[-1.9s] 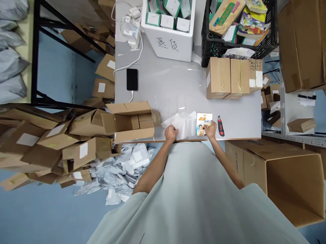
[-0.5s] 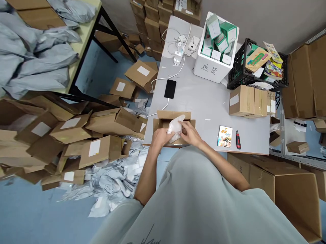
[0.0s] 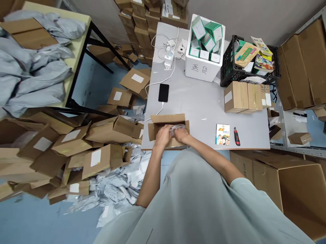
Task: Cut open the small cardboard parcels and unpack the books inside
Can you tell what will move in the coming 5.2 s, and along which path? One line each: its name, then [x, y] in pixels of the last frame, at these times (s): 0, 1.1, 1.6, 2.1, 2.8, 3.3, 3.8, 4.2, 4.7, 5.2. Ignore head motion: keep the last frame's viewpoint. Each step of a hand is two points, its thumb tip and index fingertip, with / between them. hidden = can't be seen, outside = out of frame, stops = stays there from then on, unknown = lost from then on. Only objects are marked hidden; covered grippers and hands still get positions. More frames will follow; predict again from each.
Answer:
small book with colorful cover: [223, 134] [223, 133] [217, 132] [221, 125] [230, 119] [230, 120] [234, 118] [226, 122] [227, 130] [228, 125]
left hand: [170, 132]/[175, 126] [220, 135]/[216, 132] [216, 130]/[211, 132] [214, 125]/[209, 123] [216, 122]/[213, 117] [219, 122]/[214, 118] [221, 122]/[213, 113] [225, 122]/[218, 124] [225, 124]/[218, 124] [226, 126]/[219, 124]

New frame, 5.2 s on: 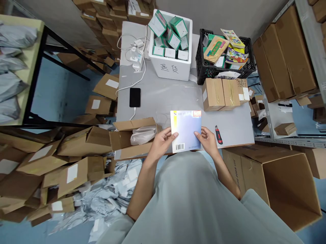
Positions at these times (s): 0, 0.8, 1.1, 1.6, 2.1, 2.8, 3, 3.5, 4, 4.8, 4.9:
small book with colorful cover: [186, 131] [190, 124] [187, 122] [187, 121] [187, 122] [187, 123] [187, 123] [191, 127] [190, 136] [193, 133] [196, 129]
left hand: [180, 133]/[180, 129] [181, 134]/[178, 127] [182, 134]/[178, 130] [184, 136]/[184, 130] [172, 129]/[173, 124] [185, 135]/[183, 132] [187, 136]/[186, 132] [179, 131]/[177, 123] [180, 131]/[178, 132] [191, 118]/[186, 127] [196, 121]/[191, 126]
right hand: [195, 132]/[196, 129] [196, 130]/[194, 126] [193, 127]/[194, 121] [180, 134]/[185, 121] [196, 127]/[194, 122] [182, 133]/[185, 123] [184, 131]/[182, 127] [198, 129]/[195, 127] [194, 132]/[196, 129] [201, 129]/[197, 132] [208, 126]/[203, 126]

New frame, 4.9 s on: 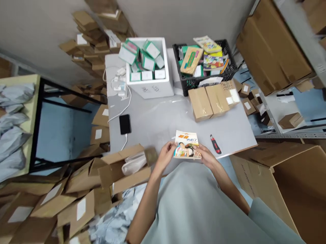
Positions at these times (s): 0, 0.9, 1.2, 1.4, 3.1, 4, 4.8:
small book with colorful cover: [187, 146] [206, 78] [216, 52] stops
left hand: [179, 144]/[176, 149] [204, 89]/[202, 73] [193, 102]/[190, 95] [183, 134]/[181, 129] outside [178, 156]/[179, 151] [228, 112]/[229, 110]
right hand: [193, 146]/[190, 144] [226, 89]/[223, 84] [207, 99]/[206, 96] [196, 121]/[196, 119] outside/[52, 235] [211, 146]/[210, 142] [228, 104]/[232, 100]

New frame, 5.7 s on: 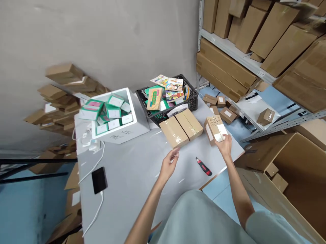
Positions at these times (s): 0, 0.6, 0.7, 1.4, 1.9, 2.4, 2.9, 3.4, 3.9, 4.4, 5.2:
small parcel with handwriting and white labels: [216, 129] [158, 193] [153, 199] [151, 200] [160, 194] [161, 193] [155, 199] [159, 197] [163, 195] [161, 197] [169, 192]
left hand: [178, 154]/[179, 150] [147, 194]/[148, 189] [142, 201]/[143, 195] [150, 213]/[143, 199] [151, 201]/[151, 195] [159, 213]/[156, 202] [145, 206]/[146, 205] [147, 203]/[148, 203] [148, 213]/[152, 204] [148, 209]/[149, 202] [154, 199]/[159, 198]
right hand: [216, 141]/[222, 135] [178, 204]/[174, 189] [174, 204]/[168, 192] [166, 201]/[171, 181] [173, 180]/[176, 181] [176, 201]/[178, 184] [170, 185]/[179, 190] [171, 183]/[180, 188] [182, 188]/[183, 183] [178, 183]/[179, 185] [184, 176]/[188, 174]

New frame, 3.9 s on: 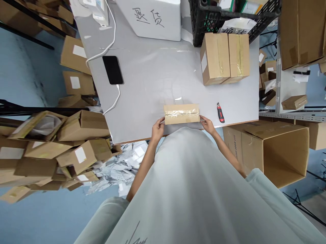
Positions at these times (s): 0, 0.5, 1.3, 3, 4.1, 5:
small taped cardboard parcel: [215, 58] [215, 58] [215, 58] [215, 58] [218, 64] [227, 57]
small taped cardboard parcel: [239, 56] [239, 56] [239, 56] [239, 56] [242, 62] [252, 56]
left hand: [164, 121]/[166, 117] [166, 118]/[166, 114] [172, 114]/[173, 116] [168, 114]/[163, 111] [212, 77]/[209, 69] [205, 93]/[201, 85]
right hand: [199, 119]/[197, 116] [198, 113]/[196, 115] [204, 110]/[205, 111] [200, 107]/[199, 106] [239, 77]/[243, 75] [222, 102]/[227, 100]

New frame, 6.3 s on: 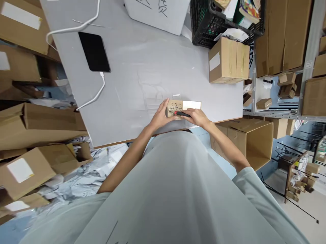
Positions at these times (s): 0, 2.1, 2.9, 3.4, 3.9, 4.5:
small parcel with handwriting and white labels: [184, 110] hidden [199, 107] [195, 105] stops
red and black utility knife: [182, 114] [214, 113] [224, 113] [216, 114] [196, 116] [190, 116]
right hand: [181, 117]/[180, 112] [213, 115]/[212, 114] [223, 114]/[216, 113] [214, 116]/[208, 116] [196, 120]/[194, 111] [191, 121]/[189, 111]

